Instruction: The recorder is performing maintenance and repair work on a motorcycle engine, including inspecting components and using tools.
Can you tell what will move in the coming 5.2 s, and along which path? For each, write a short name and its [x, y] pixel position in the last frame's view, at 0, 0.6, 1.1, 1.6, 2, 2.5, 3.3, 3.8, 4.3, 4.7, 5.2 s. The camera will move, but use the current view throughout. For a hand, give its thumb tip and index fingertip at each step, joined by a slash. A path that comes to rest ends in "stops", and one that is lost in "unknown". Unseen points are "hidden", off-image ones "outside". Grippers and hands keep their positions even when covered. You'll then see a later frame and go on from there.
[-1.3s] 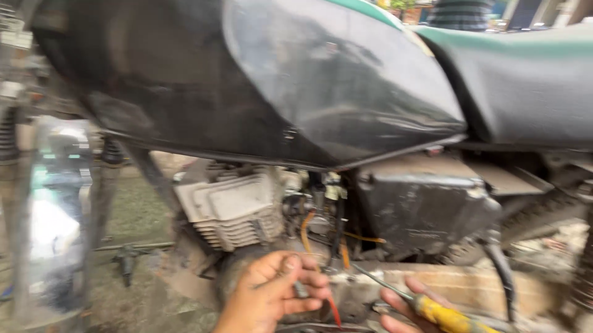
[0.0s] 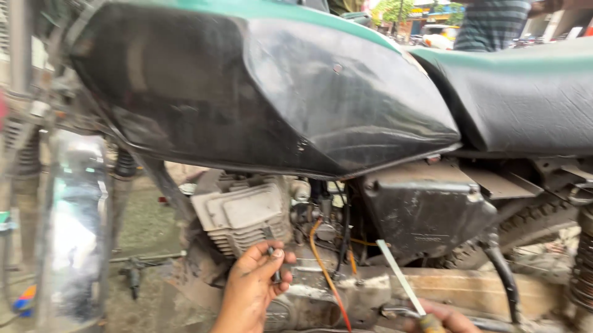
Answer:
yellow-handled screwdriver: [425, 319] [385, 262] [362, 236] [353, 233] [335, 233] [357, 248] [349, 259] [296, 317] outside [275, 307] [338, 256]
small dark metal pin: [275, 265] hidden hidden hidden hidden hidden [256, 289] [221, 290] [185, 285] hidden hidden
left hand: [280, 252]/[282, 247] [276, 263]/[278, 262] [281, 281]/[281, 284] [299, 282]/[299, 283] [310, 287]/[308, 288] [290, 276]/[292, 281] [257, 265]/[263, 263] [211, 274]/[227, 257] [171, 280]/[177, 260] [51, 251]/[57, 242] [277, 226]/[282, 222]
right hand: [441, 309]/[418, 305] [393, 288]/[393, 256] [373, 253]/[365, 228] [365, 240]/[351, 217] [337, 236]/[334, 215] [361, 256]/[352, 242] [359, 259]/[341, 257] [298, 299]/[279, 279] [257, 324]/[236, 303] [293, 284]/[276, 263] [350, 264]/[328, 229]

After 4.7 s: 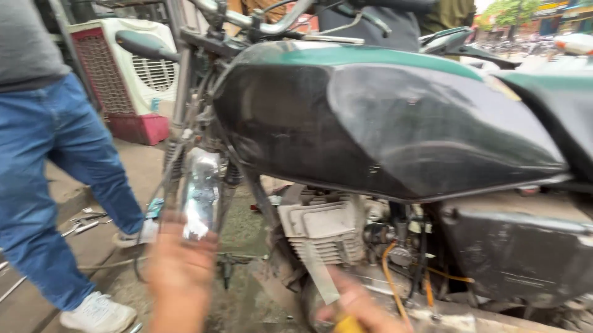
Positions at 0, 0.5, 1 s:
yellow-handled screwdriver: [339, 313] [407, 276] [397, 269]
left hand: [181, 226]/[185, 221] [346, 235]/[351, 232] [400, 231]/[403, 236]
right hand: [358, 295]/[343, 272] [420, 287]/[399, 247] [407, 275]/[394, 245]

